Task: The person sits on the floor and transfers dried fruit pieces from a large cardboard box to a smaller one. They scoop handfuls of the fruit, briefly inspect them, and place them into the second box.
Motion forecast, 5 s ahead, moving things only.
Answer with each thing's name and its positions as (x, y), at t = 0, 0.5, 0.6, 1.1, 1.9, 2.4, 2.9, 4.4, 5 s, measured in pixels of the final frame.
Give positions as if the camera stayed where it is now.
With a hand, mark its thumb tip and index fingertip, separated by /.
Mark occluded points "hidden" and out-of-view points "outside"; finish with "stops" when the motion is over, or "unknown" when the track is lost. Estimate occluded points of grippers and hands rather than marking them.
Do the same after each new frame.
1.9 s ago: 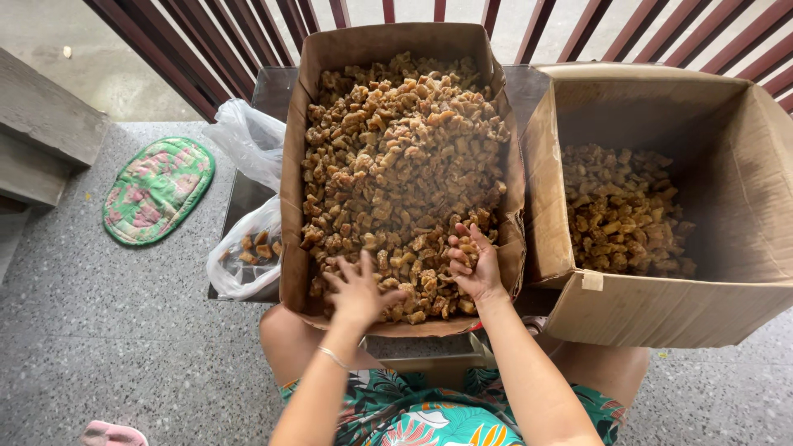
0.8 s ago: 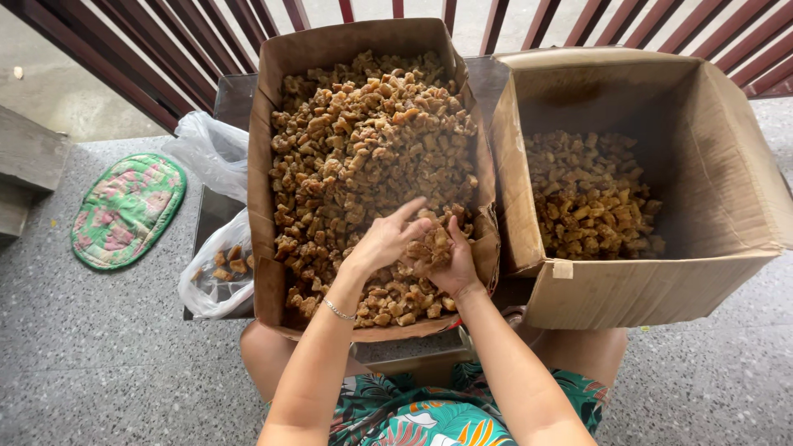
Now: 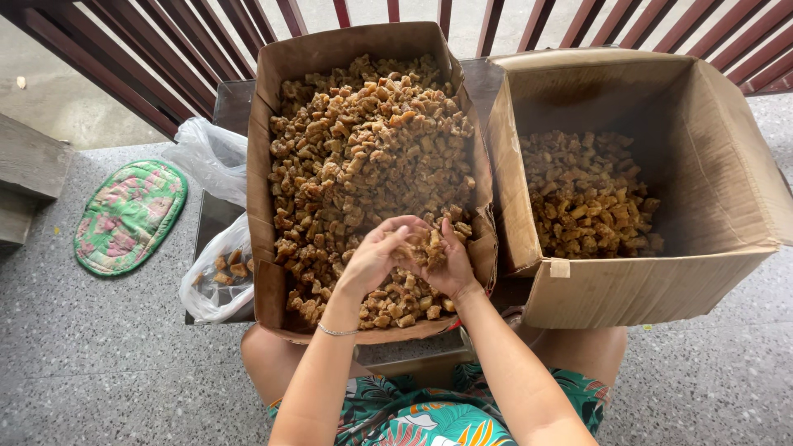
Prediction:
handful of dried fruit pieces: (429, 248) (427, 247) (432, 245) (433, 246) (435, 250) (623, 173) hidden hidden hidden
left hand: (405, 228)/(418, 223) (389, 220)/(390, 214) (406, 241)/(401, 233) (390, 234)/(396, 228) (366, 236)/(362, 226) (399, 238)/(393, 222) (471, 279)/(463, 229) (406, 224)/(412, 221) (396, 222)/(398, 221)
right hand: (447, 219)/(414, 224) (450, 221)/(424, 221) (454, 219)/(427, 217) (458, 219)/(429, 219) (442, 228)/(433, 225) (671, 137)/(638, 138) (553, 176)/(540, 176) (445, 219)/(415, 223) (412, 240)/(404, 229)

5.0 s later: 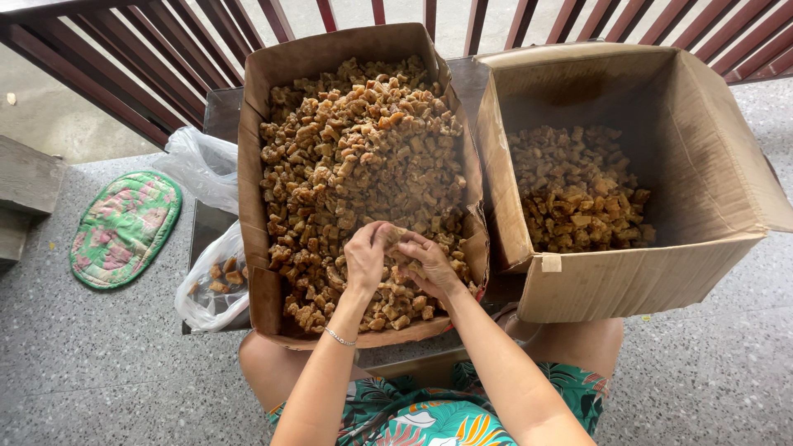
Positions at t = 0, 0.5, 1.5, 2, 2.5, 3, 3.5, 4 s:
handful of dried fruit pieces: (403, 251) (401, 252) (410, 256) (402, 260) (416, 248) (418, 249) (511, 183) hidden
left hand: (386, 226)/(388, 225) (383, 224)/(387, 232) (393, 240)/(400, 228) (391, 234)/(393, 232) (383, 238)/(385, 234) (395, 265)/(415, 221) (404, 283)/(388, 241) (400, 295)/(390, 275)
right hand: (403, 243)/(394, 232) (404, 239)/(395, 235) (417, 232)/(398, 237) (402, 241)/(392, 240) (430, 228)/(411, 223) (433, 225)/(416, 226) (538, 165)/(513, 167) (535, 169)/(540, 156)

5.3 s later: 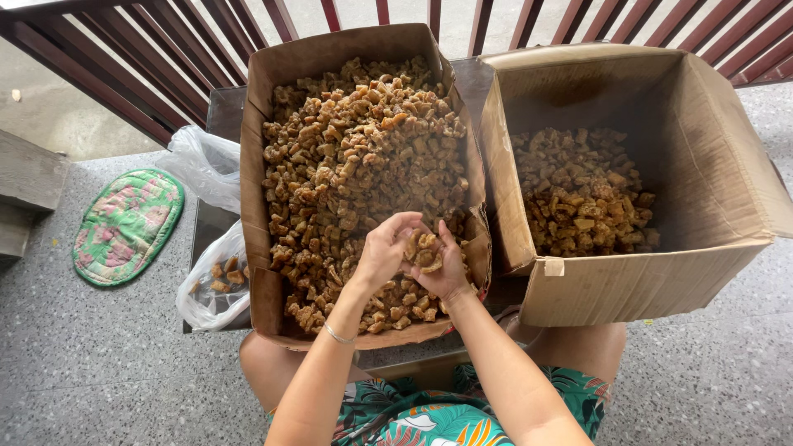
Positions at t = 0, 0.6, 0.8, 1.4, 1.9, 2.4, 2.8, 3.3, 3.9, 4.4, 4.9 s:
handful of dried fruit pieces: (424, 249) (415, 258) (410, 257) (412, 257) (420, 248) (423, 250) (580, 183) hidden hidden hidden hidden
left hand: (413, 232)/(422, 218) (395, 235)/(406, 233) (394, 237)/(405, 228) (396, 235)/(400, 215) (398, 253)/(400, 240) (381, 230)/(383, 210) (325, 230)/(292, 211) (352, 241)/(310, 217) (331, 277)/(340, 264) (373, 256)/(373, 245) (395, 258)/(398, 247)
right hand: (443, 221)/(412, 222) (424, 232)/(405, 239) (411, 240)/(404, 237) (445, 218)/(399, 222) (460, 219)/(411, 214) (440, 221)/(415, 225) (563, 165)/(562, 172) (528, 167)/(533, 156) (427, 237)/(425, 232) (399, 251)/(390, 256) (411, 248)/(403, 256)

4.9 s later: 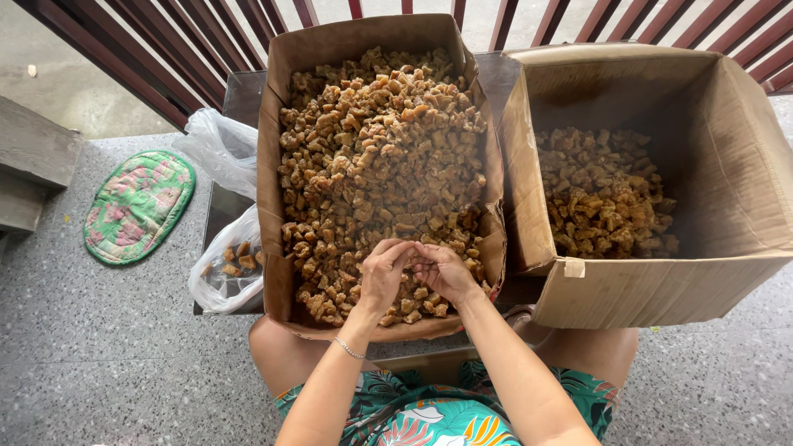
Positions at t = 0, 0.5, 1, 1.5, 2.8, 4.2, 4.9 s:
handful of dried fruit pieces: (410, 256) (409, 244) (412, 246) (421, 246) (445, 243) (424, 251) (419, 243)
left hand: (409, 251)/(412, 240) (381, 236)/(393, 234) (399, 252)/(402, 241) (368, 235)/(371, 219) (420, 199)/(429, 189) (405, 218)/(406, 212) (398, 216)/(405, 230)
right hand: (424, 242)/(416, 249) (426, 237)/(420, 246) (428, 236)/(414, 233) (433, 233)/(423, 225) (460, 218)/(435, 210) (429, 229)/(413, 228) (416, 239)/(414, 230)

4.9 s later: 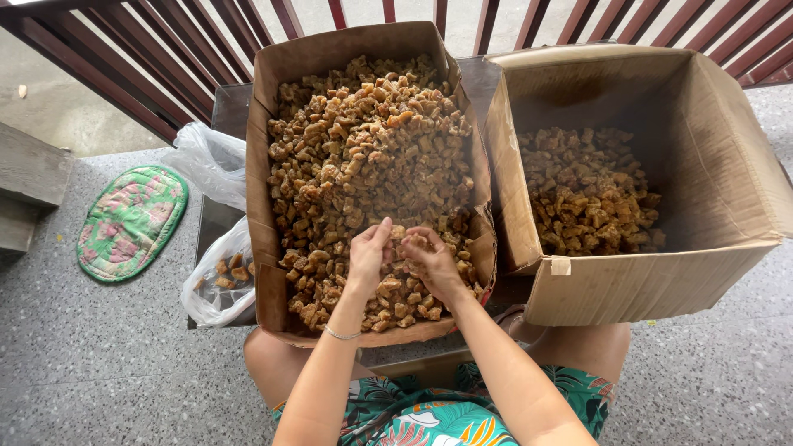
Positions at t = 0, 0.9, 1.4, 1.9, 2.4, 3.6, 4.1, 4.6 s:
handful of dried fruit pieces: (410, 248) (417, 259) (432, 247) (433, 241) (437, 241) (436, 240) (433, 241) (473, 223)
left hand: (388, 221)/(396, 236) (406, 251)/(404, 243) (415, 249)/(418, 223) (405, 305)/(375, 266) (381, 257)/(382, 241) (417, 238)/(418, 223) (410, 228)/(415, 220) (378, 234)/(389, 223)
right hand: (407, 244)/(405, 235) (417, 243)/(407, 242) (443, 224)/(421, 219) (453, 220)/(430, 209) (456, 220)/(429, 210) (457, 219)/(425, 212) (456, 219)/(425, 212) (499, 197)/(466, 192)

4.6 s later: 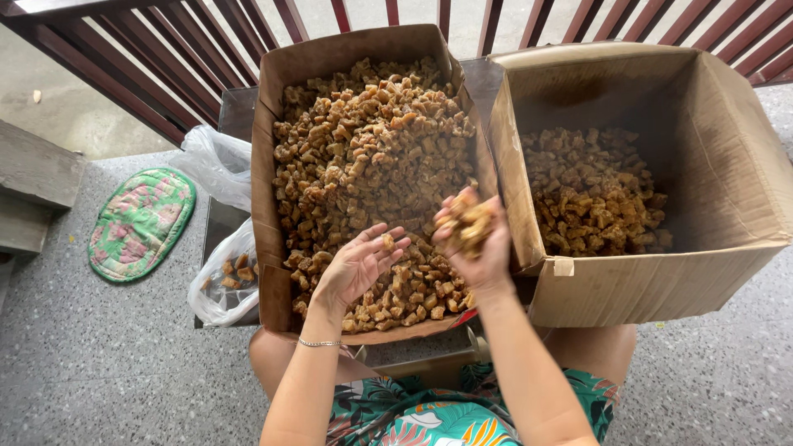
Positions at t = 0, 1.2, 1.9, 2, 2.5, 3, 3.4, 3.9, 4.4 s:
handful of dried fruit pieces: (388, 242) (403, 240) (436, 249) (430, 251) (406, 254) (435, 245) (416, 257) (402, 253) (404, 248)
left hand: (376, 236)/(387, 225) (389, 234)/(402, 241) (401, 277)/(398, 256) (396, 266)/(396, 249) (389, 253)/(389, 238) (357, 237)/(361, 222) (368, 245)/(375, 227) (383, 244)/(389, 236) (399, 244)/(391, 227)
right hand: (496, 198)/(463, 194) (416, 234)/(405, 229) (440, 225)/(435, 223) (430, 230)/(423, 228) (413, 239)/(401, 243) (442, 227)/(430, 225) (418, 234)/(409, 235) (406, 245)/(397, 251) (406, 241)/(401, 243)

